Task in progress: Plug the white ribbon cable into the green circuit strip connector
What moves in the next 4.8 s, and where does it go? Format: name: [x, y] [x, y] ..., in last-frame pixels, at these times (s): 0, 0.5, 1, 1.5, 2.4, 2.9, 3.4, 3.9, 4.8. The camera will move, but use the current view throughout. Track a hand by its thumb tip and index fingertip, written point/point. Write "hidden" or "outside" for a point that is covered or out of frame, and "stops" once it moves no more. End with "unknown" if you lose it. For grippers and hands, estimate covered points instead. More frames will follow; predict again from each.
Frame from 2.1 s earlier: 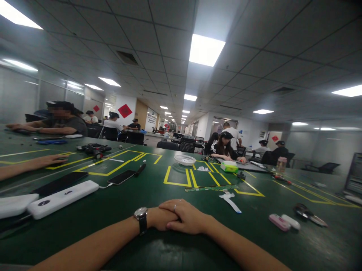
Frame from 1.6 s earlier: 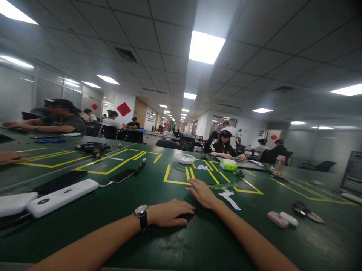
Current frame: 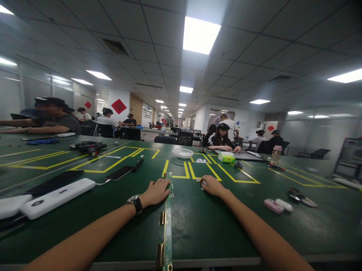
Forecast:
green circuit strip: [169, 211] [170, 211] [170, 211] [170, 212] [168, 212] [167, 216] [171, 209] [198, 179] [199, 179]
white ribbon cable: [202, 185] [183, 192] [181, 193] [182, 194] [183, 195] [185, 201] [190, 200] [217, 185] [219, 185]
left hand: [170, 190]/[171, 187] [175, 193]/[174, 185] [175, 193]/[174, 185] [175, 193]/[174, 185] [175, 195]/[174, 187] [176, 200]/[178, 181] [176, 187]/[176, 172] [176, 189]/[178, 175] [177, 194]/[180, 182]
right hand: [201, 184]/[200, 184] [186, 191]/[178, 188] [185, 192]/[176, 189] [185, 192]/[176, 190] [185, 193]/[174, 192] [185, 192]/[178, 195] [186, 190]/[179, 190] [219, 179]/[217, 178] [221, 179]/[219, 178]

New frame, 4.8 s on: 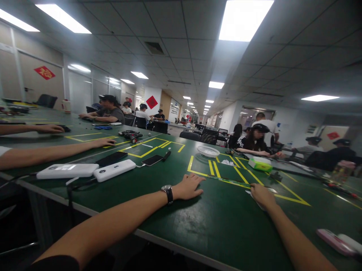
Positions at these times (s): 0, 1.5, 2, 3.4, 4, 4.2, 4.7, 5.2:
green circuit strip: [227, 181] [236, 181] [236, 181] [241, 183] [202, 189] [193, 202] stops
white ribbon cable: [250, 193] [260, 199] [260, 199] [260, 199] [260, 199] [260, 199] [258, 199] [215, 191]
left hand: [204, 191]/[207, 180] [203, 205]/[207, 204] [202, 205]/[209, 208] [208, 206]/[217, 202] [196, 177]/[199, 172] [193, 183]/[198, 176] [197, 186]/[199, 182] [198, 187]/[200, 181]
right hand: [252, 187]/[250, 186] [197, 203]/[190, 186] [197, 205]/[190, 188] [224, 183]/[226, 179] [204, 200]/[198, 194] [199, 213]/[188, 208] [259, 191]/[260, 192] [214, 190]/[211, 186]

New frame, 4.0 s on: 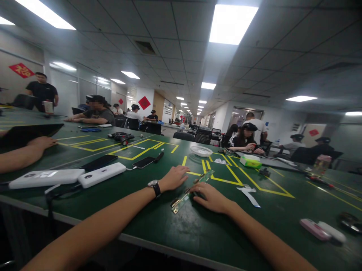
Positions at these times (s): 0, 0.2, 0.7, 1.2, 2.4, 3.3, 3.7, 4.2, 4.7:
green circuit strip: [193, 189] [185, 203] [185, 203] [185, 202] [183, 204] [184, 206] [189, 211] [193, 205] [219, 180]
white ribbon cable: [249, 195] [249, 195] [248, 195] [206, 190] [200, 194] [201, 195] [206, 199] [211, 199] [247, 196]
left hand: [188, 177]/[191, 173] [186, 183]/[191, 176] [189, 186]/[191, 182] [190, 187]/[193, 181] [190, 189]/[194, 184] [190, 191]/[195, 184] [191, 191]/[199, 187] [188, 177]/[192, 174] [190, 183]/[194, 180]
right hand: [196, 200]/[190, 194] [190, 213]/[180, 209] [249, 187]/[250, 188] [206, 189]/[204, 186] [200, 192]/[194, 186] [200, 193]/[194, 185] [203, 188]/[197, 184] [210, 189]/[199, 188] [247, 186]/[243, 185]

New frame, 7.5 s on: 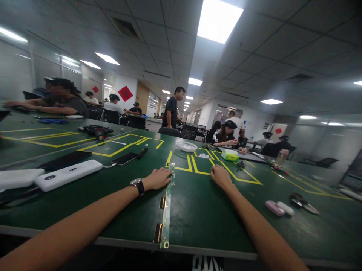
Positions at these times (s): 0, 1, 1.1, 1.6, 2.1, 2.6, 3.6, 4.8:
green circuit strip: [168, 199] [170, 200] [170, 200] [170, 201] [170, 202] [170, 201] [160, 199] [202, 171]
white ribbon cable: hidden [184, 185] [183, 185] [183, 185] [183, 186] [182, 186] [195, 199] [220, 184]
left hand: [172, 179]/[174, 175] [173, 181]/[176, 177] [173, 181]/[176, 177] [174, 181]/[176, 177] [174, 181]/[176, 177] [174, 182]/[176, 178] [173, 185]/[185, 172] [178, 183]/[183, 174]
right hand: [213, 171]/[212, 173] [187, 185]/[182, 178] [185, 187]/[180, 179] [184, 186]/[179, 179] [184, 186]/[179, 179] [184, 187]/[178, 179] [185, 184]/[183, 188] [218, 176]/[216, 174]

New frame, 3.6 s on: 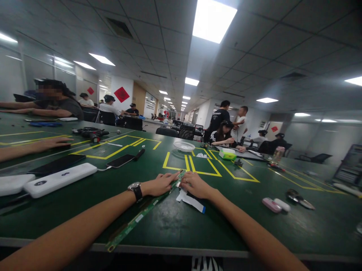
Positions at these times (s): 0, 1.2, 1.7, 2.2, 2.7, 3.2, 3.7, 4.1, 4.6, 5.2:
green circuit strip: [157, 201] [199, 171] [199, 172] [193, 172] [162, 201] [161, 203] stops
white ribbon cable: [190, 200] [217, 184] [216, 184] [214, 185] [214, 185] [213, 187] [181, 182] [175, 186] [175, 189] [175, 190]
left hand: [170, 186]/[182, 173] [175, 183]/[180, 175] [175, 185]/[181, 176] [173, 181]/[178, 176] [173, 183]/[177, 180] [172, 182]/[173, 176] stops
right hand: [182, 185]/[180, 188] [215, 175]/[214, 174] [216, 174]/[214, 174] [204, 174]/[203, 176] [177, 199]/[171, 196] [210, 175]/[211, 175] [183, 188]/[179, 182] [179, 193]/[173, 185] [179, 192]/[173, 188] [179, 194]/[173, 189]

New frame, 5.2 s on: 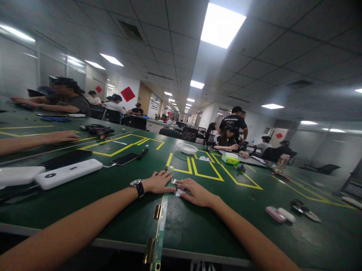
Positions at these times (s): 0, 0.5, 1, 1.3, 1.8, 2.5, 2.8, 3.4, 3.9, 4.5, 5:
green circuit strip: [164, 205] [164, 205] [161, 206] [161, 206] [160, 209] [160, 208] [161, 212] [194, 175] [200, 174] [204, 172] [203, 171]
white ribbon cable: [178, 191] [179, 192] [181, 192] [180, 191] [180, 191] [181, 190] [191, 203] [218, 190] [218, 187] [219, 187] [220, 191]
left hand: [176, 190]/[175, 176] [176, 190]/[175, 177] [176, 192]/[176, 178] [175, 192]/[176, 177] [175, 192]/[176, 177] [176, 189]/[177, 171] [178, 185]/[180, 170] [175, 172]/[176, 161] [177, 180]/[179, 168] [177, 184]/[180, 172] [178, 185]/[181, 175]
right hand: [182, 196]/[176, 190] [181, 194]/[176, 190] [184, 193]/[177, 190] [182, 189]/[175, 185] [182, 188]/[174, 184] [185, 186]/[176, 184] [186, 190]/[172, 186] [216, 181]/[212, 177] [220, 179]/[219, 178] [218, 179]/[218, 178] [207, 174]/[208, 172]

